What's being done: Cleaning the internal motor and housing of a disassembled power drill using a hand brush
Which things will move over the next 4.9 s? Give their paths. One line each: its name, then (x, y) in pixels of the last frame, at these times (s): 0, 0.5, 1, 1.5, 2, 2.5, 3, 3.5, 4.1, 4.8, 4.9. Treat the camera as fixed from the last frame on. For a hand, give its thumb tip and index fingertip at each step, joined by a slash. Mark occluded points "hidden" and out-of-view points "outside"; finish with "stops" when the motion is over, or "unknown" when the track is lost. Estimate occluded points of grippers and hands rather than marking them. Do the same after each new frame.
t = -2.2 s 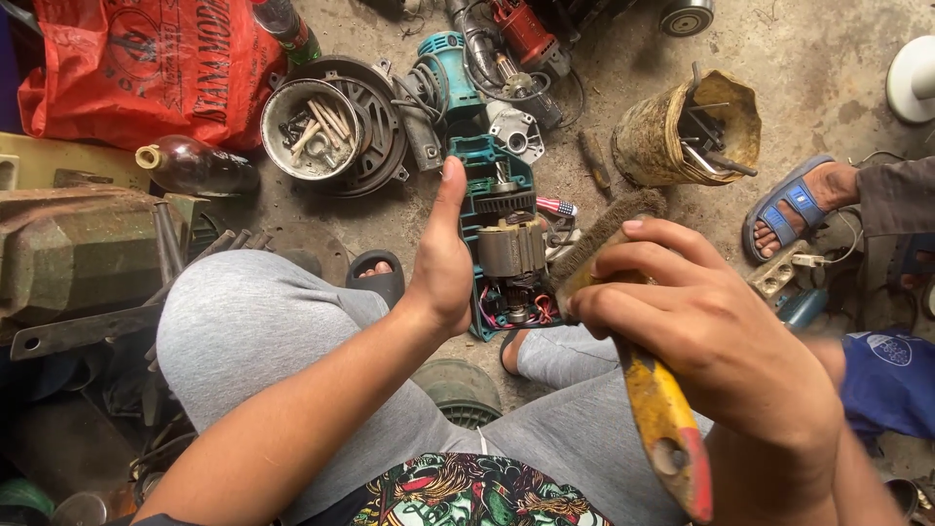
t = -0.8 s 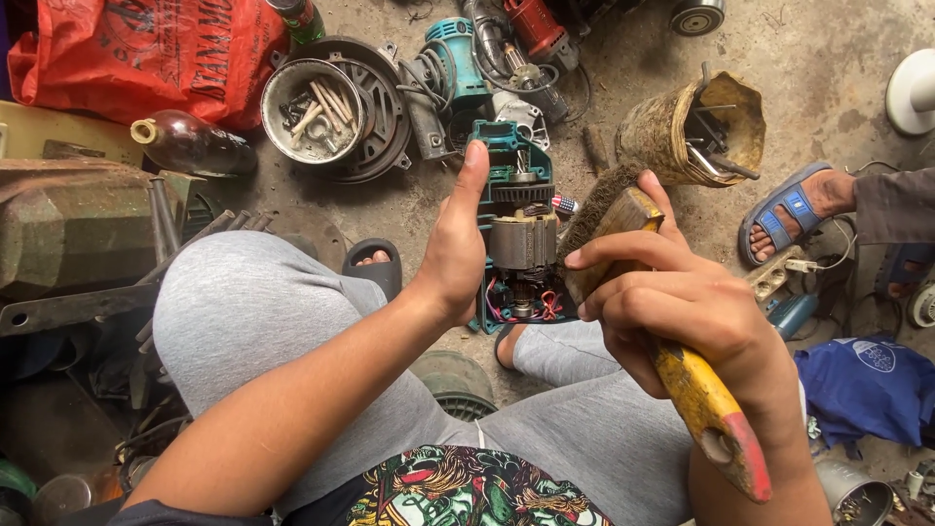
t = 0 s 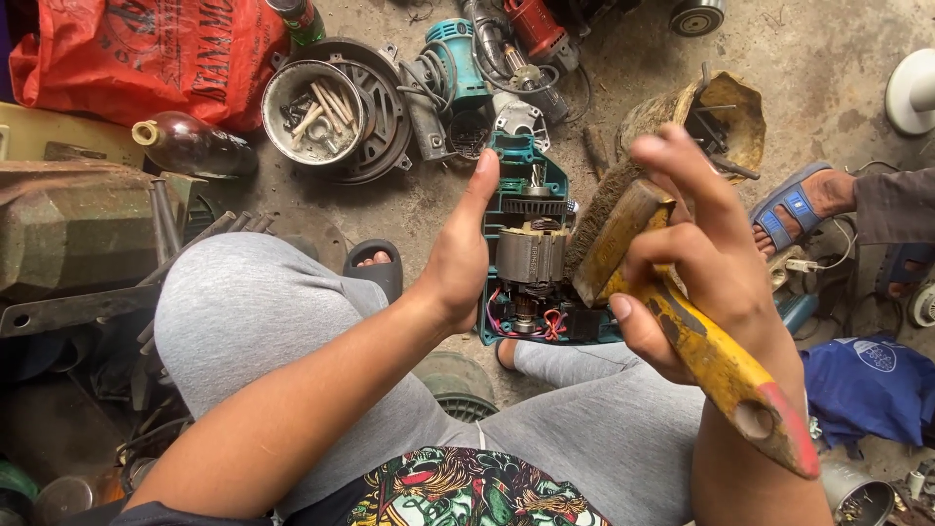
yellow-handled paintbrush with red tip: (676, 314) (688, 326) (722, 319) (724, 311) (718, 310) (720, 310) (720, 307) (671, 331) (653, 339) (692, 312) (749, 341)
left hand: (480, 164)/(524, 151) (489, 170)/(556, 189) (465, 160)/(551, 176) (463, 163)/(559, 188) (462, 164)/(558, 183) (459, 165)/(558, 191) (459, 163)/(562, 191) (466, 172)/(555, 183) (471, 170)/(560, 190) (447, 159)/(549, 174) (448, 159)/(550, 176)
right hand: (612, 297)/(627, 279) (608, 327)/(625, 307) (625, 306)/(653, 306) (641, 288)/(670, 298) (632, 287)/(660, 293) (639, 284)/(664, 290) (638, 284)/(661, 285) (617, 304)/(596, 283) (612, 308)/(591, 299) (627, 263)/(608, 252) (690, 265)/(659, 285)

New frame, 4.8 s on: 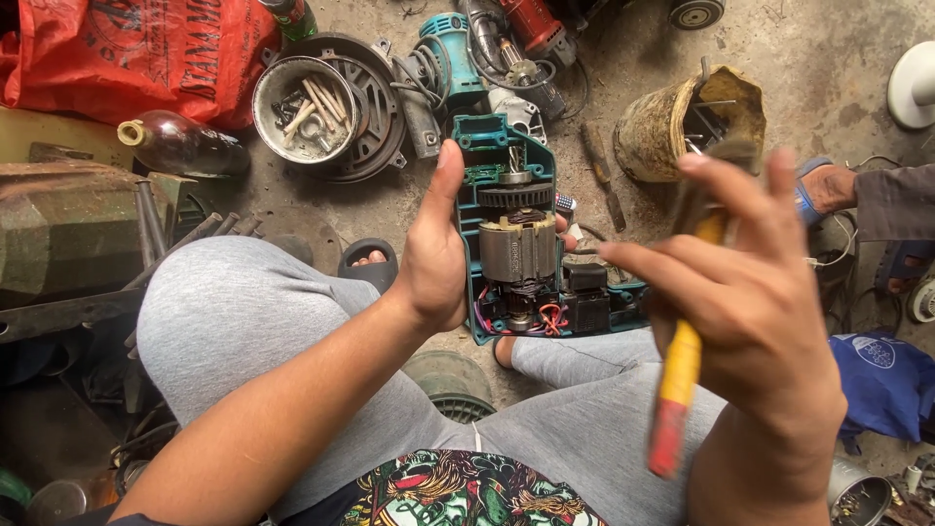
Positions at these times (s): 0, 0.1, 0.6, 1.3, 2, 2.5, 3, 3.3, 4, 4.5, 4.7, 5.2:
opened teal power drill with exposed motor: (520, 251) (520, 250) (510, 242) (511, 244) (514, 249) (516, 251) (515, 256) (523, 267) (528, 270) (533, 282) stops
yellow-handled paintbrush with red tip: (690, 307) (748, 336) (624, 314) (620, 320) (625, 321) (625, 323) (823, 316) (803, 285) (730, 287) (763, 268) (746, 280) (715, 272)
left hand: (440, 152)/(544, 167) (440, 152)/(545, 170) (424, 141)/(530, 158) (429, 144)/(536, 162) (432, 147)/(542, 170) (433, 147)/(548, 180) (430, 154)/(551, 186) (446, 160)/(553, 185) (456, 165)/(552, 185) (477, 173)/(545, 191) (480, 172)/(548, 186) (485, 175)/(563, 205)
right hand: (624, 258)/(605, 246) (688, 259)/(656, 280) (545, 328)/(577, 226) (570, 312)/(575, 235) (574, 301)/(573, 227) (593, 331)/(580, 262) (907, 347)/(851, 281) outside/(844, 269) (652, 281)/(704, 266) (699, 245)/(764, 248) (680, 268)/(744, 271) (631, 260)/(692, 259)

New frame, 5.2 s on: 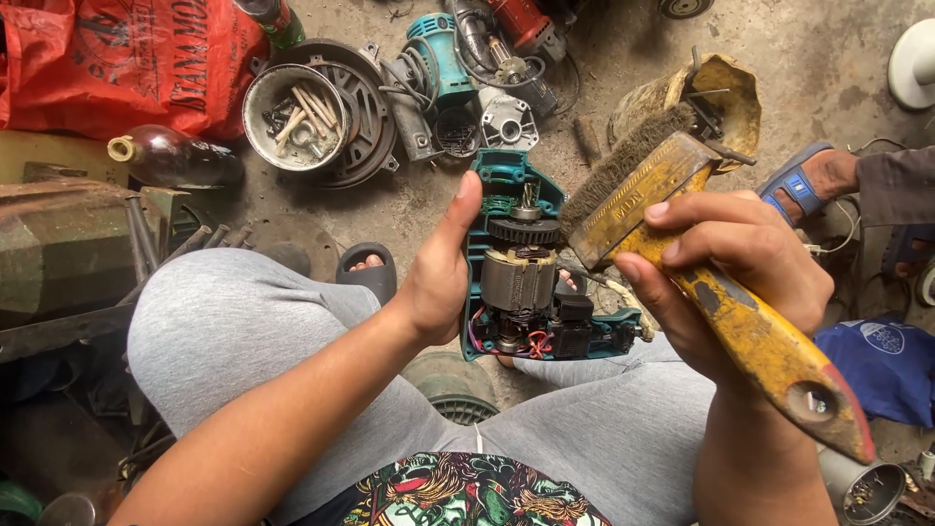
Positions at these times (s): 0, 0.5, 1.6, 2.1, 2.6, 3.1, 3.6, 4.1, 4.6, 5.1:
yellow-handled paintbrush with red tip: (701, 270) (707, 259) (696, 254) (683, 257) (693, 263) (700, 287) (693, 286) (687, 279) (692, 276) (691, 262)
left hand: (464, 180)/(547, 206) (468, 186)/(551, 209) (474, 182)/(553, 210) (488, 188)/(555, 198) (476, 182)/(552, 215) stops
right hand: (616, 260)/(677, 259) (634, 237)/(689, 245) (637, 253)/(655, 248) (622, 250)/(645, 246) (630, 260)/(662, 255) (628, 278)/(661, 268) (624, 274)/(649, 262) (623, 270)/(647, 257) (621, 252)/(662, 248) (634, 237)/(661, 236)

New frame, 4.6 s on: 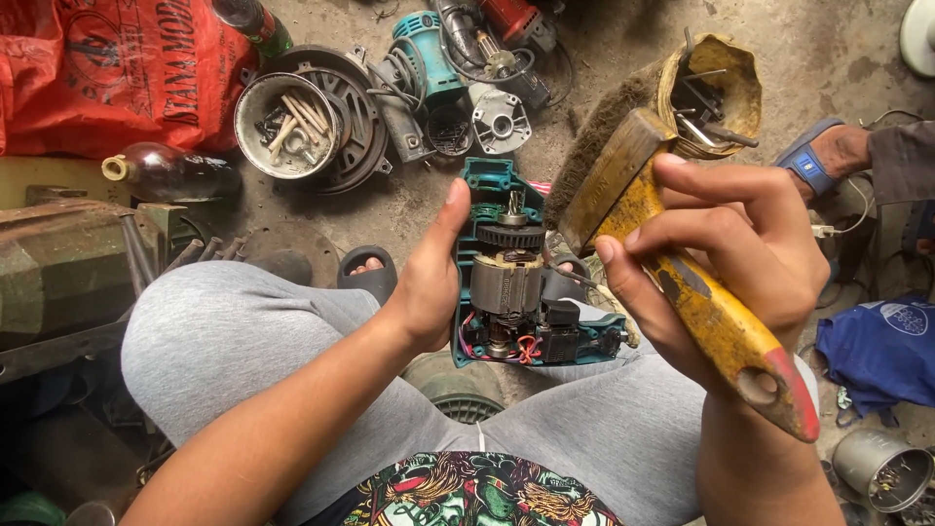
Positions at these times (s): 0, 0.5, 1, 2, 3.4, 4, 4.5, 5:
yellow-handled paintbrush with red tip: (675, 263) (674, 248) (661, 273) (676, 278) (669, 279) (670, 286) (695, 257) (673, 282)
left hand: (454, 185)/(533, 211) (453, 186)/(534, 216) (451, 187)/(530, 208) (446, 194)/(513, 186) (485, 214)/(527, 243) (484, 216)/(533, 236) (480, 219)/(538, 239) (474, 211)/(525, 245)
right hand: (602, 242)/(641, 236) (614, 225)/(641, 223) (593, 257)/(623, 244) (607, 270)/(640, 257) (599, 271)/(621, 257) (602, 287)/(623, 274) (628, 233)/(661, 226) (599, 271)/(624, 261)

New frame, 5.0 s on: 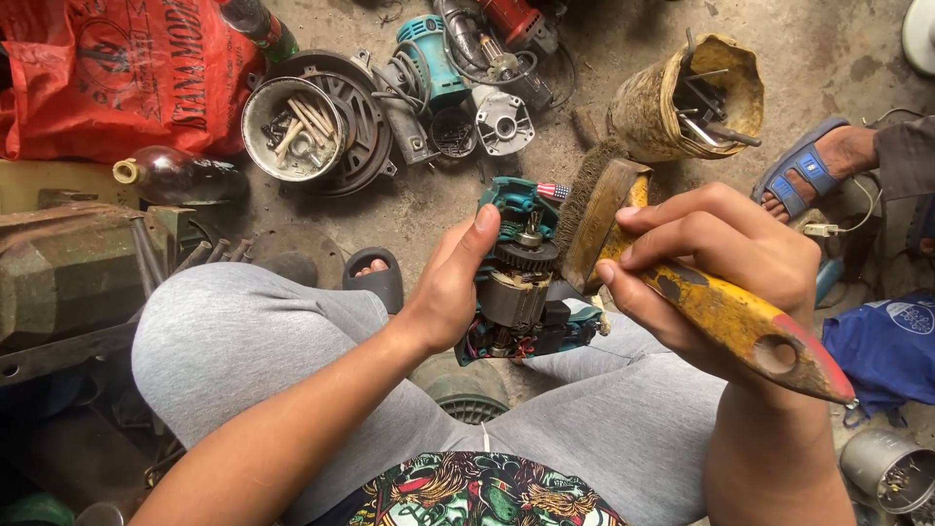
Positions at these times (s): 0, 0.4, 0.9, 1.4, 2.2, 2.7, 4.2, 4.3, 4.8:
yellow-handled paintbrush with red tip: (684, 285) (705, 265) (698, 254) (678, 272) (703, 266) (685, 280) (766, 270) (745, 268) (610, 289)
left hand: (483, 213)/(533, 247) (486, 216)/(542, 242) (488, 212)/(538, 243) (469, 202)/(530, 200) (475, 207)/(536, 217) (479, 210)/(538, 214) (479, 212)/(551, 229) (476, 217)/(550, 231) (487, 217)/(544, 242)
right hand: (608, 273)/(634, 264) (631, 233)/(671, 234) (626, 223)/(667, 223) (602, 255)/(635, 243) (639, 231)/(675, 238) (628, 251)/(656, 251) (694, 241)/(716, 234) (690, 247)/(680, 220) (603, 312)/(565, 228)

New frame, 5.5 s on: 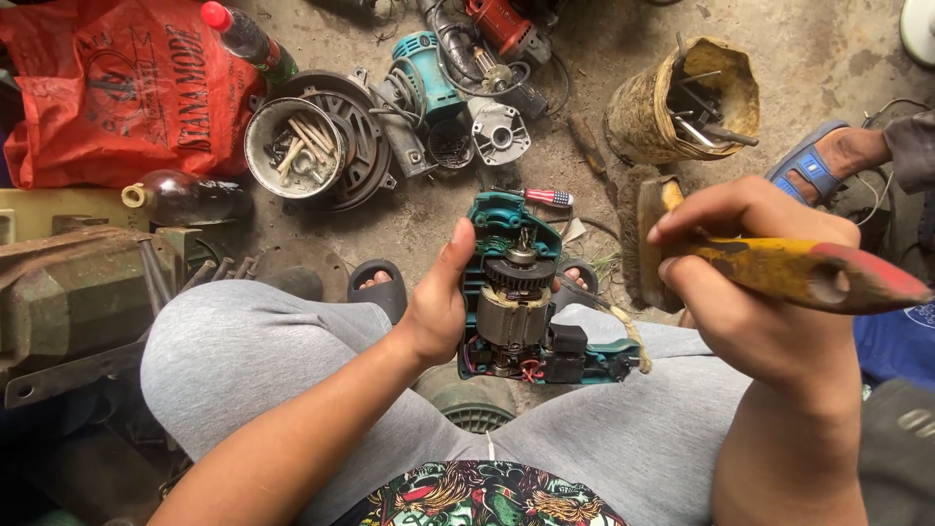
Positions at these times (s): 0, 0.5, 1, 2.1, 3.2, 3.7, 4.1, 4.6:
opened teal power drill with exposed motor: (516, 314) (517, 322) (526, 335) (534, 357) (536, 361) (531, 349) (530, 346) (526, 336)
yellow-handled paintbrush with red tip: (742, 263) (684, 227) (734, 187) (698, 168) (678, 184) (713, 154) (717, 167) (736, 198)
left hand: (462, 227)/(539, 237) (454, 221)/(543, 234) (479, 233)/(563, 263) (518, 256)/(570, 292) (527, 263)/(566, 296) (507, 244)/(564, 283) (503, 244)/(559, 280) (489, 231)/(558, 271)
right hand: (685, 259)/(672, 229) (639, 238)/(632, 199) (673, 194)/(767, 164) (631, 180)/(670, 156) (614, 191)/(654, 173) (667, 160)/(696, 133) (659, 181)/(688, 156) (679, 200)/(717, 182)

